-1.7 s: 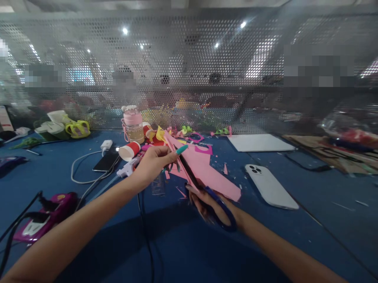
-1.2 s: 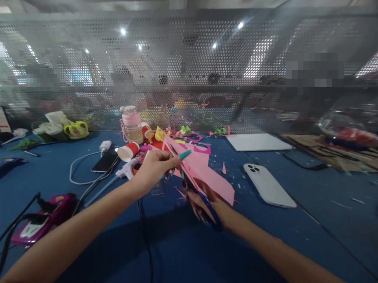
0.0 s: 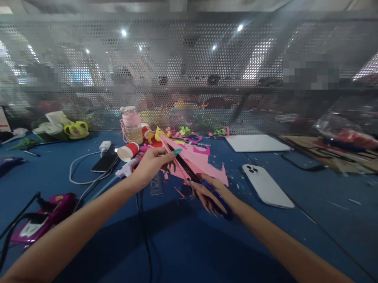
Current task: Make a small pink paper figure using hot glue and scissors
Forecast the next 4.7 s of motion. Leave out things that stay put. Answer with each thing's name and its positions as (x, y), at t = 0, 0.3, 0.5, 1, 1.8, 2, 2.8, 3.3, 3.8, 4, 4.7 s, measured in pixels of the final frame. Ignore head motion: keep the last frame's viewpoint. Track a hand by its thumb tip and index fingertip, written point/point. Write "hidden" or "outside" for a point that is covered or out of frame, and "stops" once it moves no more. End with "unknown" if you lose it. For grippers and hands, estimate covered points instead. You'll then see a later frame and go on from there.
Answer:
blue-handled scissors: (200, 182) (235, 206) (249, 198) (228, 141) (232, 135) (217, 146) (199, 153) (199, 155) (200, 156) (201, 156) (209, 153)
large pink paper sheet: (200, 164) (178, 160) (174, 158) (172, 148) (150, 178) (145, 184) (141, 186) (143, 184) stops
thin pink paper strip: (175, 161) (157, 158) (152, 151) (142, 150) hidden hidden hidden hidden hidden hidden hidden
left hand: (180, 153)/(171, 163) (160, 144)/(155, 149) (155, 142)/(151, 149) (145, 133)/(141, 142) unknown
right hand: (185, 184)/(191, 186) (224, 217)/(243, 212) (232, 208)/(249, 199) (219, 147)/(230, 145) (221, 139)/(223, 138) (210, 152)/(209, 147) (199, 159)/(199, 153) (202, 159)/(202, 157) (202, 162)/(206, 159) (202, 164)/(208, 160) (204, 160)/(218, 157)

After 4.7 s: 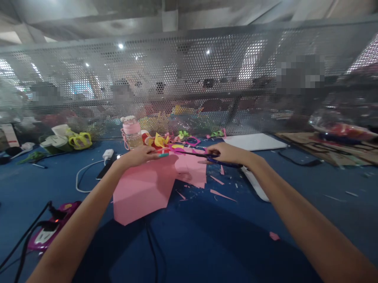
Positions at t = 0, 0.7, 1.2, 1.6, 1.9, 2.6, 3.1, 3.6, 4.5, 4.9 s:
blue-handled scissors: (207, 156) hidden hidden (218, 175) stops
large pink paper sheet: (145, 187) (182, 153) (179, 163) (184, 163) (174, 163) stops
thin pink paper strip: hidden hidden (142, 143) (165, 150) (177, 176) (167, 167) (174, 180) (150, 153) (153, 158) (169, 165)
white hot glue gun: (127, 184) (127, 184) (127, 184) (127, 184) (127, 184) (127, 184) (127, 184) (133, 189) (188, 171) (204, 167)
left hand: (160, 155)/(155, 160) (159, 142)/(158, 146) (146, 144)/(151, 145) (166, 163)/(167, 163) (178, 186)/(175, 185) (161, 173)/(161, 165) (168, 190)/(170, 188) (149, 167)/(148, 166) (155, 166)/(153, 163) (172, 173)/(174, 171)
right hand: (203, 163)/(215, 159) (216, 157)/(219, 158) (213, 162)/(212, 162) (207, 161)/(212, 163) (178, 156)/(182, 163) (179, 160)/(183, 164) (179, 162)/(184, 164) (140, 182)/(142, 175) (193, 175)/(192, 175) (199, 172)/(196, 180)

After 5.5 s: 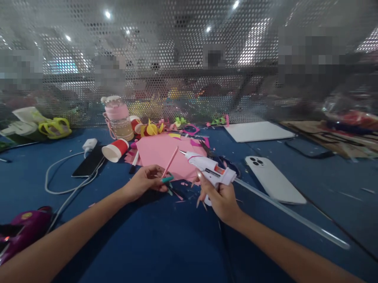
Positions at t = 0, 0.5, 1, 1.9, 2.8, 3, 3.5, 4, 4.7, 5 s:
white hot glue gun: (210, 169) (212, 168) (212, 167) (202, 173) (208, 167) (208, 168) (202, 172) (197, 177) (194, 178) (197, 176)
right hand: (199, 175)/(191, 174) (199, 174)/(191, 167) (199, 173)/(192, 165) (192, 181)/(186, 175) (197, 176)/(191, 168) (197, 176)/(192, 167) (195, 181)/(187, 176) (191, 185)/(183, 180) (189, 187)/(185, 188) (192, 185)/(184, 180)

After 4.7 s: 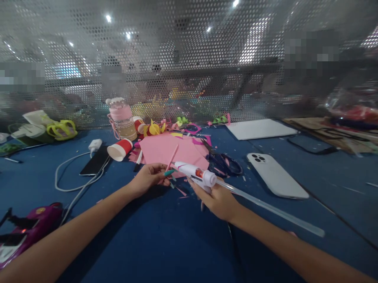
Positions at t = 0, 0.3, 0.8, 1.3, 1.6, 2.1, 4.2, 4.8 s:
thin pink paper strip: (172, 159) (173, 159) (175, 162) (174, 159) (172, 159) (172, 159) (175, 177) (177, 177)
white hot glue gun: (197, 174) (199, 172) (208, 163) (201, 169) (198, 173) (195, 175) (120, 175) (120, 175)
left hand: (172, 174)/(171, 171) (173, 175)/(172, 173) (174, 178)/(172, 176) (173, 175)/(171, 170) (172, 174)/(169, 166) (172, 174)/(169, 166) (160, 173)/(163, 176) (160, 175)/(167, 176)
right hand: (192, 183)/(187, 183) (194, 180)/(186, 176) (201, 171)/(194, 167) (196, 177)/(192, 177) (194, 181)/(190, 182) (192, 183)/(187, 183) (196, 181)/(186, 173) (211, 185)/(188, 169)

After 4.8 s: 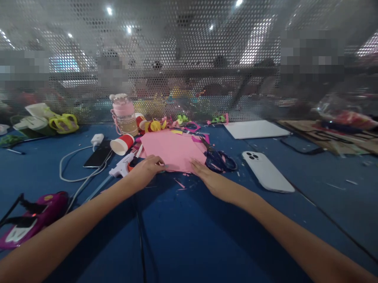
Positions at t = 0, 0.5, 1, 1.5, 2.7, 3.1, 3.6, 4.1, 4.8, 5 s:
thin pink paper strip: (176, 171) (179, 173) (182, 174) (178, 175) (178, 176) (178, 176) (179, 177) (182, 177) stops
left hand: (160, 168)/(167, 170) (168, 182)/(170, 167) (172, 189)/(174, 167) (173, 189)/(174, 168) (172, 189)/(174, 171) (172, 189)/(174, 172) (173, 190)/(174, 174) (174, 193)/(175, 174) (173, 201)/(175, 177) (174, 199)/(175, 174)
right hand: (208, 179)/(187, 164) (193, 188)/(186, 164) (191, 190)/(187, 163) (182, 189)/(180, 169) (184, 194)/(179, 172) (185, 196)/(179, 173) (185, 200)/(178, 176) (189, 190)/(191, 156) (185, 198)/(187, 164) (191, 190)/(194, 158)

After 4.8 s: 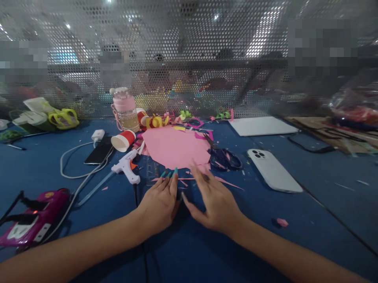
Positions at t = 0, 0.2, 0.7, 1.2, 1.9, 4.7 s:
thin pink paper strip: (184, 178) (185, 177) (168, 177) (168, 179) (184, 177) (163, 160)
white hot glue gun: (126, 166) (126, 166) (126, 166) (126, 166) (126, 166) (224, 138)
left hand: (175, 199)/(177, 175) (176, 197)/(178, 172) (180, 205)/(185, 173) (181, 209)/(184, 173) (182, 198)/(182, 170) (170, 165)/(167, 167)
right hand: (187, 197)/(191, 162) (194, 189)/(199, 156) (183, 201)/(182, 168) (183, 202)/(183, 170) (190, 179)/(193, 167) (214, 148)/(217, 150)

